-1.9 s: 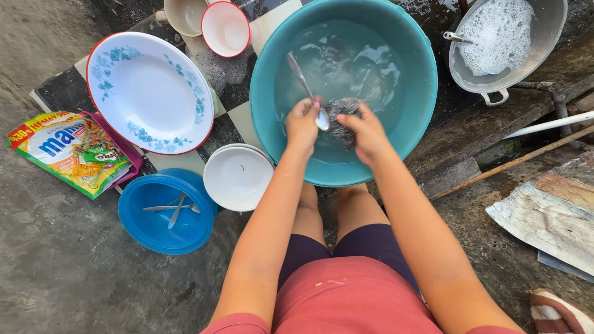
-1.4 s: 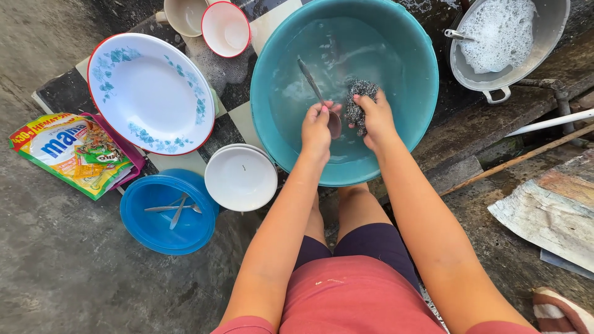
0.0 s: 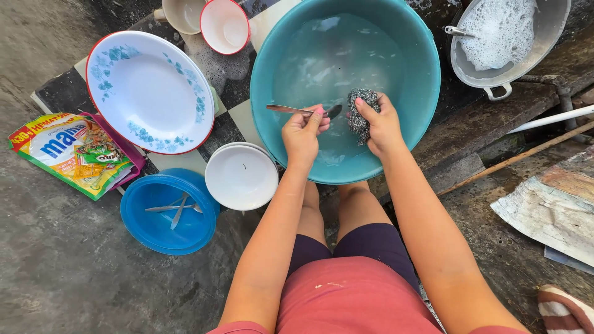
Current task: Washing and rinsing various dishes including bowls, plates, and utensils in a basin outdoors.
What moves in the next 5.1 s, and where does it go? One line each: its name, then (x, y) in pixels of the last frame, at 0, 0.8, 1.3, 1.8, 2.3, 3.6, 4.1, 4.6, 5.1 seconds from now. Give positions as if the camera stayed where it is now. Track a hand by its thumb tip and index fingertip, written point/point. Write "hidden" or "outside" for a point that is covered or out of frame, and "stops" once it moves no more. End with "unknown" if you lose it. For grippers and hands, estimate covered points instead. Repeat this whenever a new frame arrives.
metal spoon: (304, 111) (305, 113) (310, 121) (301, 112) (228, 146) hidden hidden hidden hidden
metal spoon: hidden hidden hidden hidden hidden hidden hidden (357, 110) (333, 144)
steel wool scourer: (362, 113) (365, 109) (342, 108) (347, 102) (306, 121) (311, 137) (386, 129) (387, 132) (350, 127)
left hand: (320, 110)/(323, 107) (303, 106)/(315, 105) (311, 115)/(319, 107) (303, 110)/(303, 100) (230, 169)/(226, 156) (287, 158)/(275, 137) (347, 98)/(323, 75) (362, 114)/(360, 109) (330, 143)/(336, 135)
right hand: (357, 100)/(361, 96) (363, 96)/(371, 89) (331, 106)/(340, 90) (345, 115)/(357, 85) (314, 132)/(297, 112) (306, 128)/(307, 119) (385, 118)/(392, 105) (386, 124)/(392, 106) (335, 120)/(339, 96)

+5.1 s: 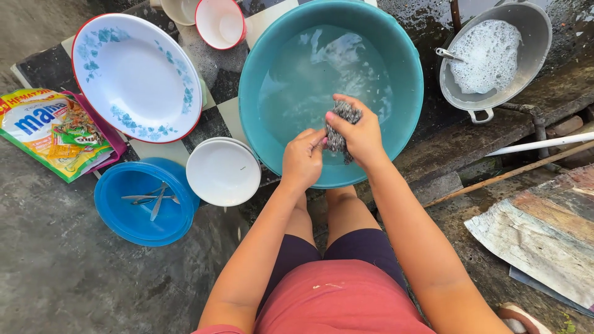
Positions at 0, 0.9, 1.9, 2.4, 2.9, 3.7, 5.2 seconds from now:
metal spoon: (324, 141) (311, 122) (313, 124) (280, 121) (165, 193) (79, 241) hidden
steel wool scourer: (341, 127) (330, 114) (328, 110) (337, 99) (194, 170) (226, 171) (394, 131)
left hand: (321, 141)/(327, 134) (315, 123)/(316, 118) (313, 128)/(316, 123) (282, 142)/(285, 121) (183, 200)/(177, 187) (167, 219)/(157, 206) (382, 66)/(371, 65)
right hand: (327, 119)/(333, 97) (321, 125)/(327, 104) (318, 114)/(329, 95) (331, 104)/(339, 82) (197, 174)/(174, 155) (215, 158)/(217, 140) (398, 118)/(396, 95)

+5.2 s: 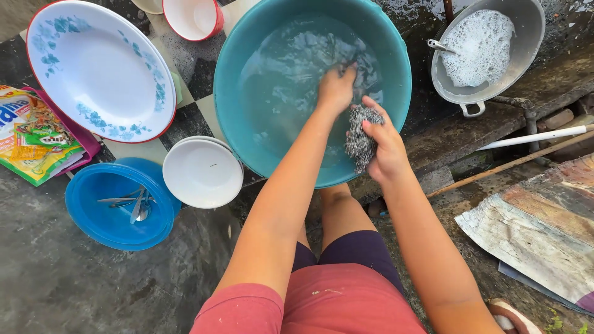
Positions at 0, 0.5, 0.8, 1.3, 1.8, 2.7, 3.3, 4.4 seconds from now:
metal spoon: hidden hidden (300, 120) (297, 124) (296, 114) (120, 218) (39, 237) hidden
steel wool scourer: (362, 135) (329, 120) (332, 106) (321, 116) (335, 96) (242, 129) (165, 174) (28, 156)
left hand: (355, 67)/(346, 65) (311, 129)/(319, 119) (303, 125)/(310, 122) (301, 125)/(301, 115) (294, 122)/(294, 115) (135, 220)/(124, 210) (97, 252)/(91, 236) (8, 211)/outside
right hand: (365, 123)/(365, 99) (312, 121)/(320, 91) (319, 95)/(321, 93) (304, 122)/(320, 85) (324, 105)/(337, 81) (173, 160)/(175, 139) (90, 220)/(103, 197) (43, 217)/outside

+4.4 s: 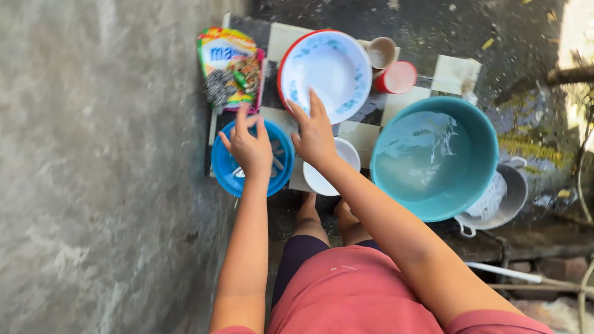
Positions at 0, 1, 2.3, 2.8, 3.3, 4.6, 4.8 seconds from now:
large teal plastic basin: (434, 159) (450, 161) (485, 268) (461, 256) (455, 247) (466, 243) (466, 243)
left hand: (263, 119)/(257, 115) (433, 144)/(438, 117) (508, 251)/(514, 237) (496, 241)/(502, 232) (492, 232)/(495, 224) (509, 231)/(508, 223) (510, 230)/(508, 223)
right hand: (295, 134)/(290, 100) (478, 211)/(503, 204) (500, 318)/(509, 312) (468, 296)/(470, 291) (461, 282)/(460, 278) (471, 279)/(467, 275) (475, 280)/(469, 277)

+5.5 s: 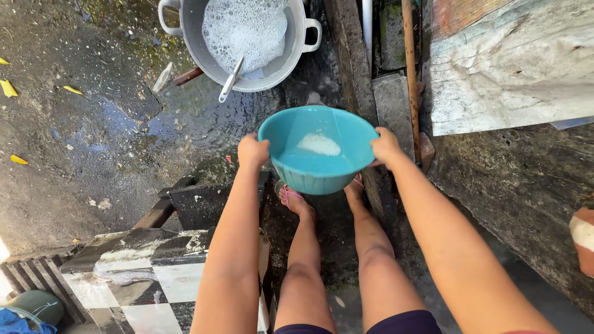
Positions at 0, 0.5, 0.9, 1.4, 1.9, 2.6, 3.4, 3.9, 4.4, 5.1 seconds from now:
large teal plastic basin: (319, 148) (326, 104) (333, 155) (327, 202) (244, 296) (224, 329) outside stops
left hand: (266, 142)/(258, 138) (261, 55)/(257, 67) (275, 154)/(269, 141) (272, 253)/(279, 246) (248, 332)/(253, 324) outside outside outside outside outside
right hand: (373, 141)/(378, 126) (394, 86)/(385, 98) (390, 158)/(392, 141) (414, 221)/(430, 193) (294, 312)/(288, 283) outside/(236, 329) outside outside outside outside

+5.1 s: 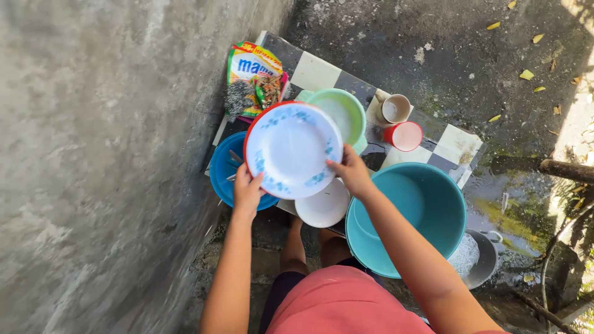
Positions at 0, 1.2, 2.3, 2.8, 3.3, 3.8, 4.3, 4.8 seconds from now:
stack of red-rimmed floral plates: (293, 150) (244, 170) stops
light green plastic bowl: (334, 119) (334, 119) (339, 130) (360, 178) (372, 190) (386, 203) (389, 207) (375, 186)
soapy beige scrubbing cloth: hidden (315, 134) (329, 146) (372, 206) (443, 256) (425, 236) (377, 228) (437, 257)
left hand: (263, 174)/(254, 160) (308, 162)/(296, 145) (319, 155)/(301, 128) (335, 201)/(323, 166) (348, 215)/(341, 179) (359, 227)/(358, 188) (365, 230)/(363, 192) (352, 213)/(349, 176)
right hand: (329, 161)/(332, 147) (312, 142)/(311, 124) (332, 151)/(336, 140) (384, 193)/(363, 185) (450, 238)/(440, 241) (423, 227)/(437, 227) (379, 211)/(370, 212) (446, 239)/(437, 240)

